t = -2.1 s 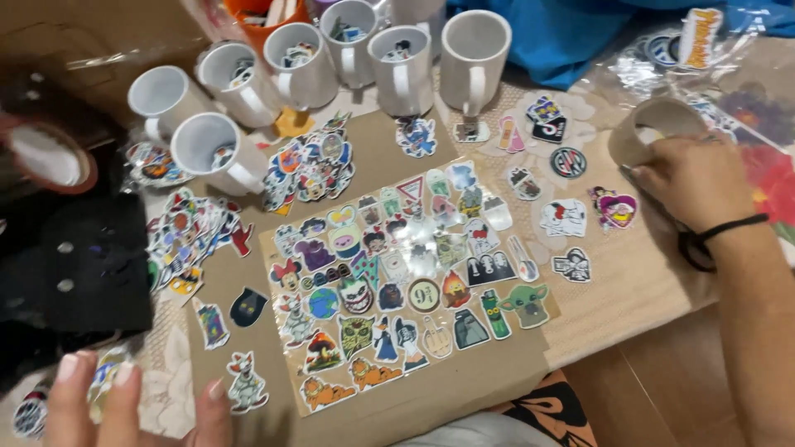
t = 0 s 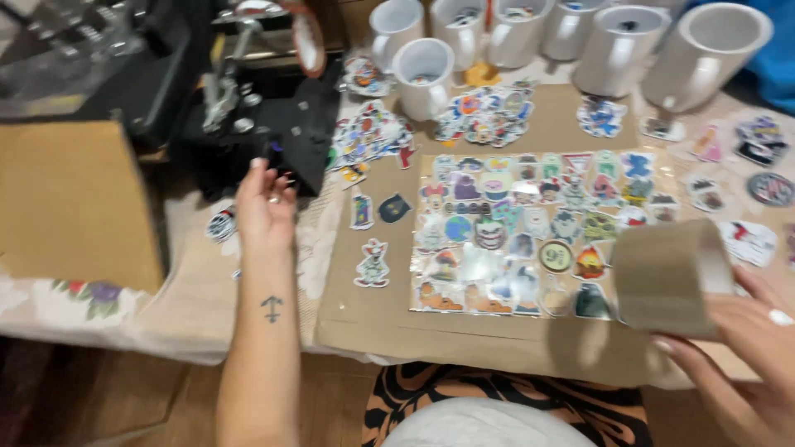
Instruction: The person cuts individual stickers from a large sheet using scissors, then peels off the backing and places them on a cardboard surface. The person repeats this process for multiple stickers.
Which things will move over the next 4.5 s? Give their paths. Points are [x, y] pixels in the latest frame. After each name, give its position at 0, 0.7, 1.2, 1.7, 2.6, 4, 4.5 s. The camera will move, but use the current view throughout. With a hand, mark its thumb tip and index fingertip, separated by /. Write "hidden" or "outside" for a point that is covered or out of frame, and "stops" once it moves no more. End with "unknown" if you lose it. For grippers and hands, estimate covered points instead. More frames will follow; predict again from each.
roll of clear packing tape: [671, 279] outside outside outside outside hidden hidden
black-handled scissors: outside outside outside outside [601, 334] [572, 315] [601, 261]
piece of clear tape: [265, 151] [278, 155] [491, 229] [588, 276] [575, 271] [510, 249] [513, 298]
left hand: [259, 161]/[262, 166] [271, 176]/[268, 178] [485, 240]/[487, 235] [566, 274]/[564, 270] [548, 270]/[545, 267] [483, 241]/[482, 186] [492, 290]/[508, 211]
right hand: [667, 338]/[663, 312] outside outside unknown

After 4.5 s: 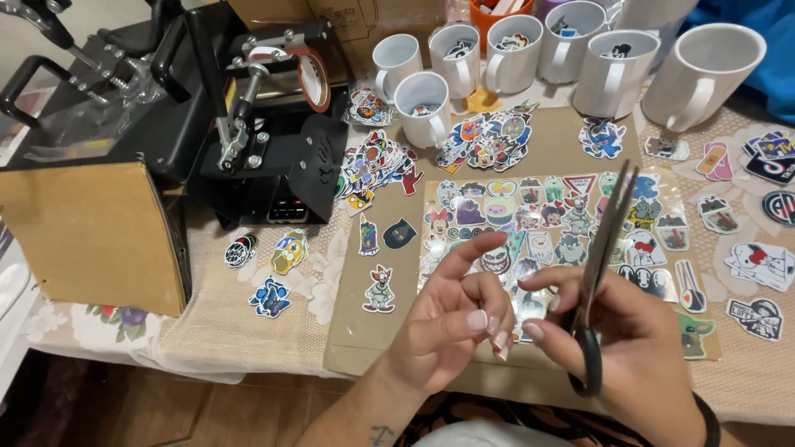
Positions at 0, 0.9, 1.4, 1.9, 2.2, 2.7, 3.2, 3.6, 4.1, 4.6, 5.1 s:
black-handled scissors: [591, 288] [606, 280] [599, 281] [590, 338] [575, 369] [573, 370] [575, 370] [577, 370] [560, 351] [562, 357] [728, 405]
piece of clear tape: [507, 325] [517, 299] [515, 302] [501, 291] [513, 276] [530, 282] [527, 282] [525, 284] [501, 264] [508, 274] hidden
left hand: [484, 319]/[501, 238] [490, 318]/[450, 238] [496, 304]/[461, 241] [478, 337]/[481, 272] [488, 328]/[509, 297] [510, 330]/[526, 309] [509, 329]/[523, 307] [507, 324]/[515, 312] [495, 300]/[483, 234] [503, 301]/[492, 236] [482, 291]/[439, 225]
right hand: [531, 333]/[560, 321] [544, 313]/[568, 303] [540, 316]/[563, 304] [559, 389]/[565, 349] [555, 444]/[558, 391] [538, 423]/[549, 381] [541, 420]/[554, 372] [537, 411]/[555, 368] [574, 350]/[585, 331] [581, 369]/[584, 332] [692, 410]/[713, 355]

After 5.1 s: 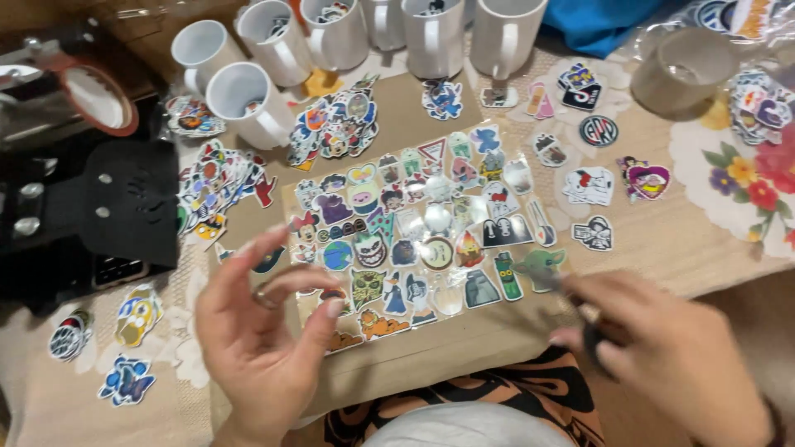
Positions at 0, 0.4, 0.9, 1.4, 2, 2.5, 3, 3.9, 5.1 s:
black-handled scissors: [588, 325] [749, 179] hidden hidden hidden hidden hidden hidden hidden
Betty Boop sticker with red heart: [391, 195] [391, 195] [391, 195] [391, 195] [390, 189] [399, 194] [407, 192] [374, 200] [364, 252]
left hand: [336, 306]/[250, 255] [264, 233]/[124, 172] [255, 217]/[172, 185] [234, 209]/[166, 187] [241, 213]/[179, 184] [248, 213]/[181, 185] [251, 212]/[187, 187] [276, 231]/[216, 214] [341, 249]/[292, 184]
right hand: [566, 336]/[571, 281] [703, 184]/[712, 152] [433, 171]/[421, 156] [396, 184]/[373, 177] [379, 198]/[373, 174] [377, 193]/[377, 171] [411, 198]/[410, 179] [378, 199]/[378, 190] [377, 270]/[376, 264]

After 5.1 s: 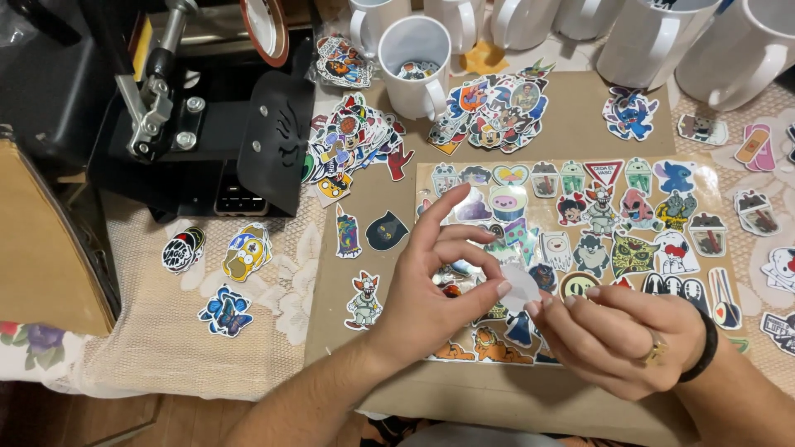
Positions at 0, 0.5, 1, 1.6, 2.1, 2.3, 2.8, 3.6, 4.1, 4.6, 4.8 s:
Betty Boop sticker with red heart: [519, 287] [513, 299] [512, 310] [504, 315] [592, 184] [531, 239] [551, 259] [535, 210] stops
left hand: [507, 282]/[467, 189] [501, 300]/[491, 194] [502, 307]/[502, 202] [503, 309]/[501, 207] [471, 255]/[467, 186] [448, 247]/[442, 179] [418, 223]/[417, 167] [418, 216]/[420, 167] [431, 223]/[443, 186] [436, 227]/[448, 197] [453, 237]/[457, 218]
right hand: [539, 318]/[538, 311] [539, 326]/[533, 318] [539, 347]/[538, 334] [537, 340]/[526, 332] [597, 205]/[609, 207] [555, 248]/[561, 244] [586, 254]/[582, 254] [546, 191]/[543, 185] [571, 217]/[576, 189] [583, 193]/[587, 193] [569, 200]/[580, 190]

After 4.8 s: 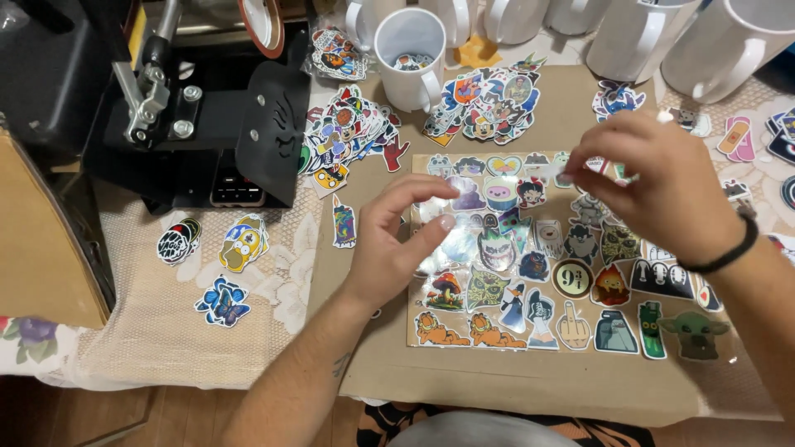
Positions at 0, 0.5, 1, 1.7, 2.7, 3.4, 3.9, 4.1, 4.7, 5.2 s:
second Betty Boop sticker: [569, 178] [510, 258] [507, 269] [513, 271] [509, 244] [502, 249] [506, 248] [509, 247] [506, 256] [598, 135]
left hand: [451, 218]/[455, 199] [492, 263]/[489, 261] [498, 273]/[495, 272] [494, 260]/[491, 252] [500, 254]/[500, 250] [493, 246]/[492, 250] [492, 239]/[490, 226] [492, 240]/[493, 242] [490, 245]/[492, 251] [473, 231]/[478, 196]
right hand: [562, 185]/[572, 175] [542, 297]/[534, 281] [536, 326]/[529, 292] [545, 322]/[529, 300] [514, 266]/[509, 257] [510, 261]/[504, 258] [520, 259]/[511, 254] [519, 251]/[506, 249] [533, 255]/[530, 243] [614, 151]/[620, 140]

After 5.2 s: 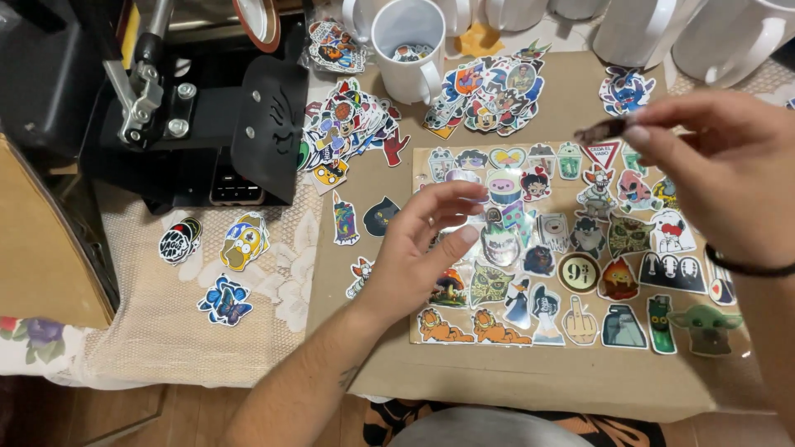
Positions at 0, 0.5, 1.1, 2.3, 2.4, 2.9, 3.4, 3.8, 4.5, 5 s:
second Betty Boop sticker: [602, 129] [552, 178] stops
clown sticker: [596, 194] [596, 194] [596, 194] [596, 194] [596, 194] [606, 197] [575, 269] [506, 256] [500, 249] [488, 229]
left hand: [474, 231]/[479, 195] [465, 231]/[452, 186] [477, 242]/[461, 172] [421, 197]/[419, 165] [422, 197]/[420, 165] [426, 200]/[420, 166] [510, 267]/[533, 239] [498, 258]/[499, 234] [487, 249]/[500, 226] [473, 233]/[477, 225]
right hand: [620, 145]/[627, 133] [584, 161]/[585, 143] [508, 240]/[499, 231] [615, 207]/[613, 149] [604, 214]/[603, 147] [609, 182]/[604, 140] [586, 354]/[564, 330] [519, 317]/[525, 288] [522, 250]/[515, 260] [509, 243]/[506, 244]

